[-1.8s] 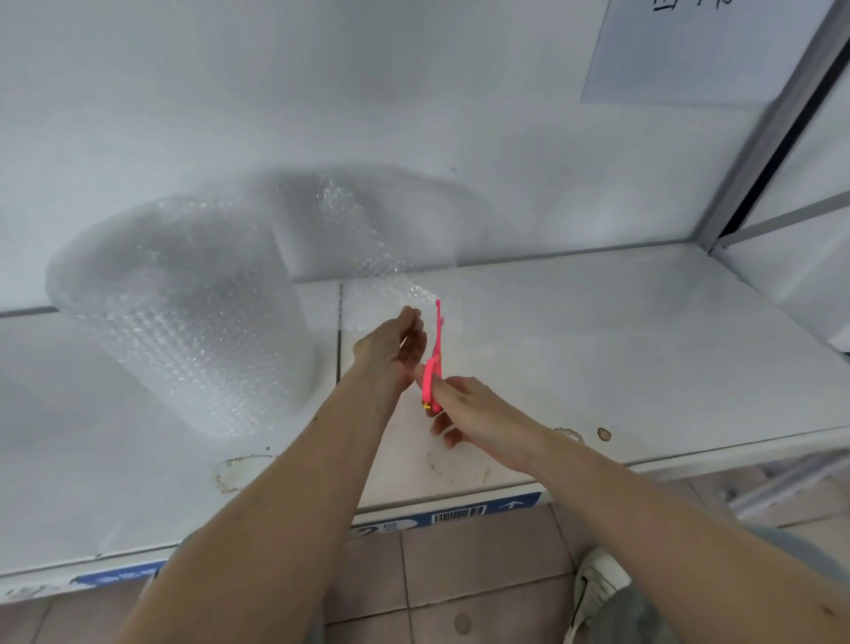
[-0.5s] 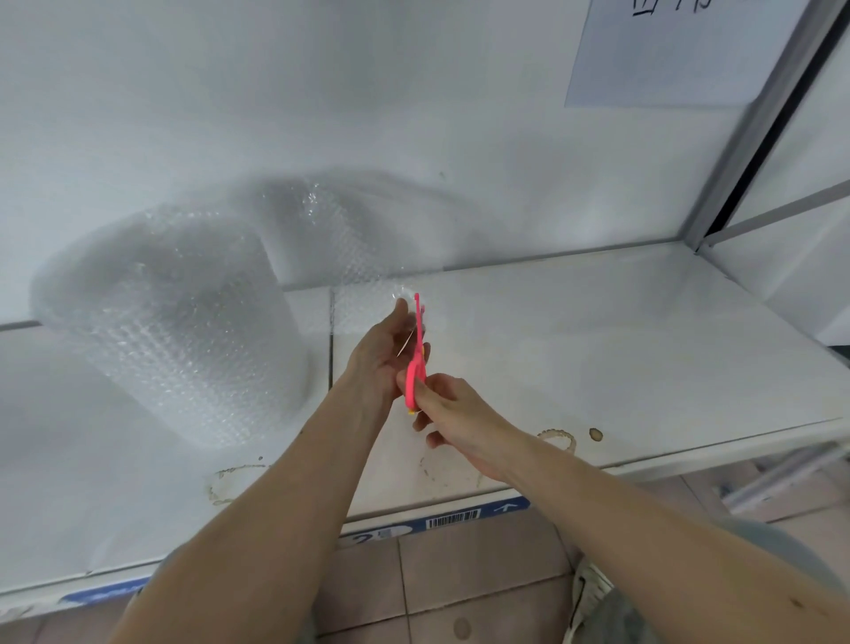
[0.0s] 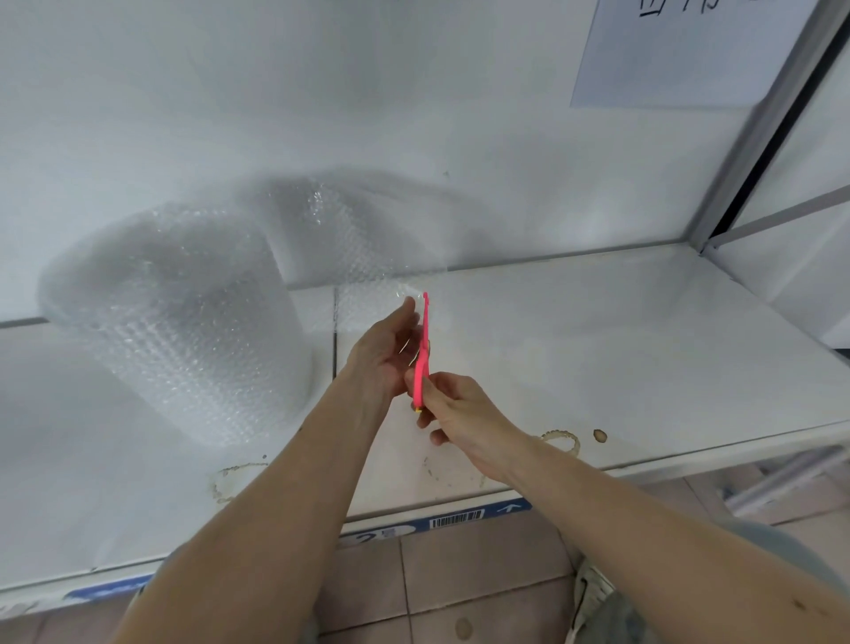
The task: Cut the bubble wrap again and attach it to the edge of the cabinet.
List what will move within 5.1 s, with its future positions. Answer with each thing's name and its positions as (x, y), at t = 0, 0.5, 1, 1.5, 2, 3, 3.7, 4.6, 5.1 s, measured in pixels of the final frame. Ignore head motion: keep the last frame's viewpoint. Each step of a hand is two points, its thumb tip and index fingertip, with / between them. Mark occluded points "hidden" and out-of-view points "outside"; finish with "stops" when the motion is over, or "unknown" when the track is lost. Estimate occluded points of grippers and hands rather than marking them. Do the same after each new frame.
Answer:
pink scissors: (424, 353) (424, 350) (418, 350) (418, 346) (420, 344) (417, 334) (415, 329) (417, 318) (420, 309)
left hand: (422, 300)/(419, 316) (424, 310)/(424, 327) (416, 297)/(413, 315) (415, 302)/(413, 322) (411, 300)/(409, 316) (407, 304)/(404, 314) (404, 299)/(403, 314) (415, 305)/(409, 317) (418, 309)/(411, 317)
right hand: (405, 366)/(404, 399) (405, 354)/(400, 392) (401, 357)/(397, 393) (402, 352)/(394, 389) (403, 350)/(398, 385) (401, 339)/(399, 378) (397, 335)/(392, 374) (398, 323)/(395, 362) (401, 311)/(400, 353)

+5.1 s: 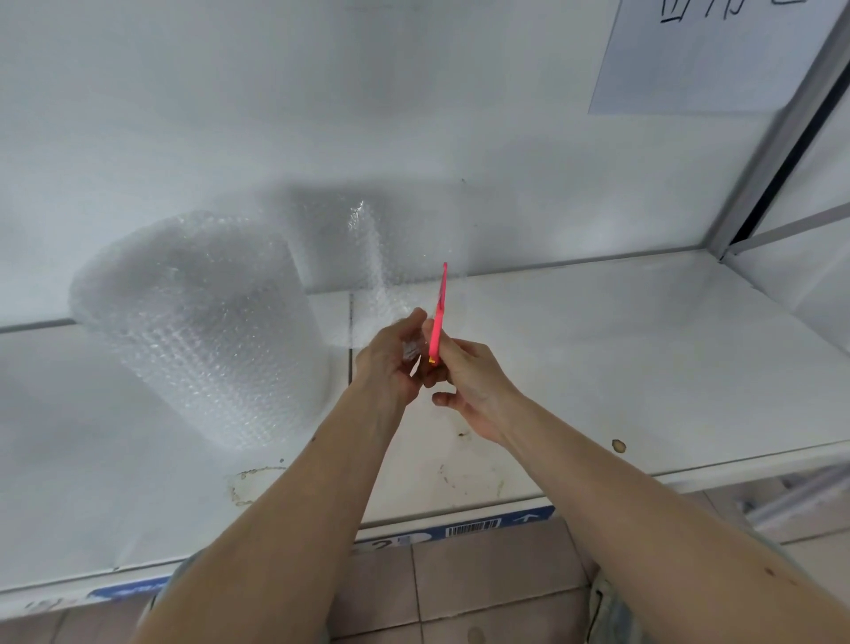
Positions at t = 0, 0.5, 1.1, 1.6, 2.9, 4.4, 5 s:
pink scissors: (438, 316) (437, 321) (438, 313) (441, 306) (433, 306) (443, 289) (453, 284)
left hand: (435, 316)/(427, 323) (432, 301)/(424, 319) stops
right hand: (419, 318)/(417, 360) (417, 325)/(412, 364) (420, 316)/(421, 356) (422, 313)/(424, 349) (412, 313)/(416, 352) (422, 288)/(421, 327) (434, 284)/(434, 319)

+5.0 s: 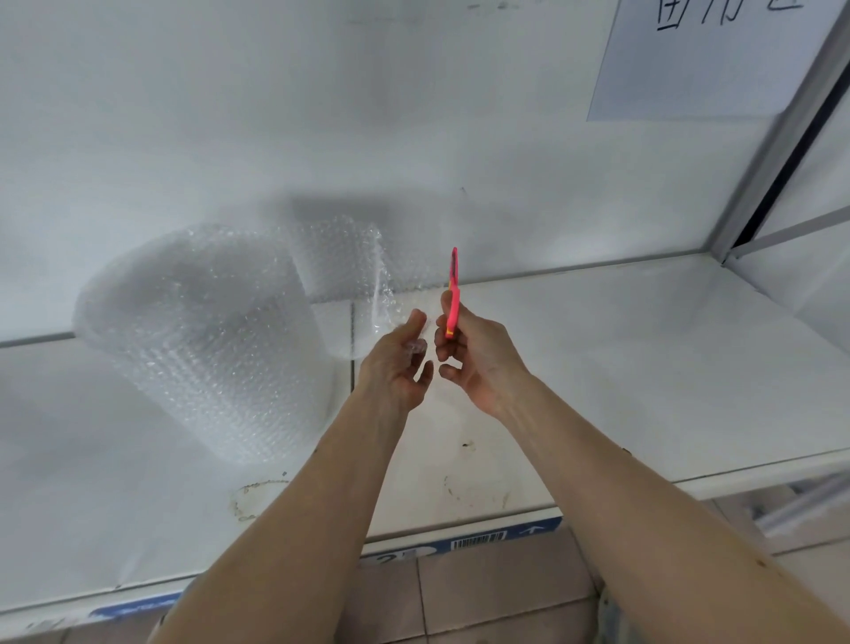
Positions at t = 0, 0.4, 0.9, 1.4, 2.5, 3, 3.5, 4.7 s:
pink scissors: (454, 295) (494, 310) (519, 384) (515, 386) (525, 404) stops
small bubble wrap piece: hidden (410, 341) (408, 345) hidden (470, 374) (458, 353) (448, 349) (483, 360)
left hand: (431, 311)/(429, 324) (406, 288)/(418, 322) (410, 291)/(422, 339) (433, 388)/(431, 363) (445, 351)/(439, 351) (450, 334)/(456, 328) (388, 302)/(462, 325) (493, 374)/(493, 368)
right hand: (435, 294)/(435, 330) (479, 319)/(502, 354) (533, 401)/(537, 401) (528, 403)/(518, 389) (475, 357)/(472, 371) (472, 361)/(468, 356) (469, 364)/(463, 371) (488, 332)/(484, 337)

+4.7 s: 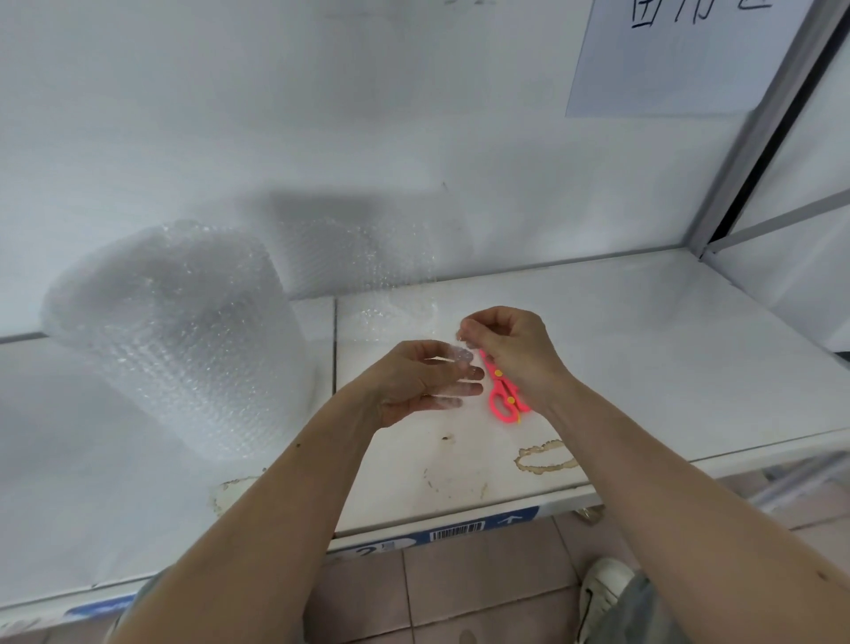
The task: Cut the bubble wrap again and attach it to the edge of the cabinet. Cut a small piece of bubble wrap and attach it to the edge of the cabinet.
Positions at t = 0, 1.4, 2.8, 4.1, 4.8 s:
small bubble wrap piece: (461, 353) (618, 294) (649, 253) hidden hidden
left hand: (470, 368)/(472, 362) (605, 288)/(596, 290) (620, 254)/(621, 255) (444, 358)/(429, 355) (401, 325)/(397, 341)
right hand: (466, 326)/(462, 330) (641, 286)/(649, 286) (683, 241)/(679, 249) (452, 329)/(462, 305) (426, 309)/(426, 313)

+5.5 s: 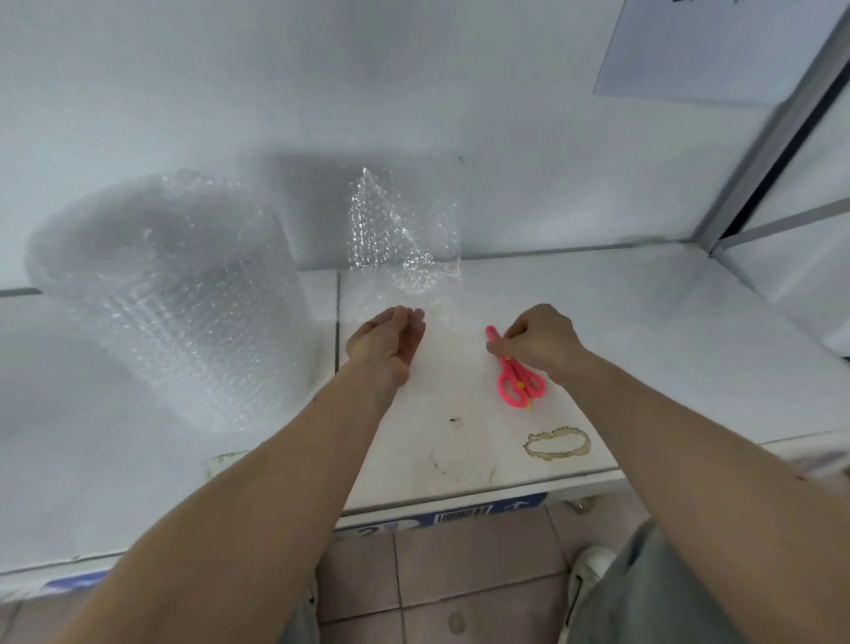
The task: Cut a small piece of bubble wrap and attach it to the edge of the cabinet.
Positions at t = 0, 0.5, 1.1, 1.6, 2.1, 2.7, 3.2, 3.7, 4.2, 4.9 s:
pink scissors: (515, 373) (508, 367) (484, 352) (451, 342) (435, 324) stops
bubble wrap sheet on a roll: (385, 243) (385, 242) (378, 235) (372, 228) stops
left hand: (416, 312)/(408, 312) (410, 310)/(414, 315) (419, 297)/(413, 300) (419, 286)/(410, 290) (416, 290)/(408, 293) (424, 288)/(413, 294) (420, 288)/(419, 300) stops
right hand: (490, 344)/(507, 352) (498, 388)/(534, 386) (477, 373)/(501, 386) (439, 345)/(440, 395) (420, 324)/(430, 365) (417, 320)/(422, 362) (416, 323)/(418, 364) (417, 327)/(414, 371) (417, 327)/(412, 371) (415, 326)/(410, 364)

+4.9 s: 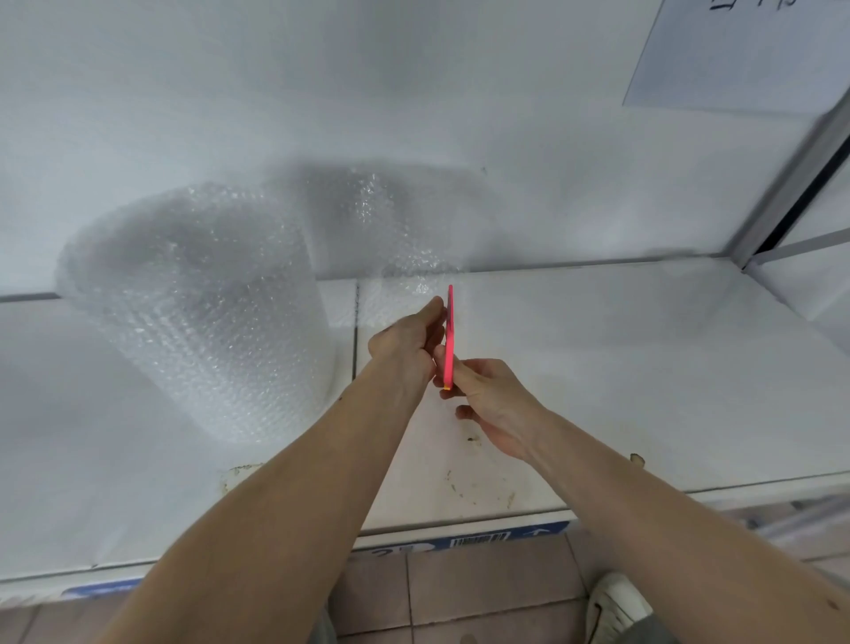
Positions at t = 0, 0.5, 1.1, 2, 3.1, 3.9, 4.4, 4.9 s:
pink scissors: (449, 339) (452, 333) (446, 329) (445, 320) (449, 310) (444, 313) (452, 305) (446, 312)
left hand: (445, 303)/(442, 312) (444, 307)/(442, 316) (438, 298)/(438, 307) (434, 292)/(433, 304) (439, 297)/(435, 310) (431, 293)/(430, 302) (438, 296)/(432, 308) (435, 278)/(431, 299)
right hand: (435, 343)/(428, 381) (437, 337)/(432, 374) (431, 335)/(423, 373) (428, 324)/(418, 362) (434, 312)/(425, 347) (429, 318)/(423, 352) (435, 308)/(429, 345) (428, 318)/(427, 355)

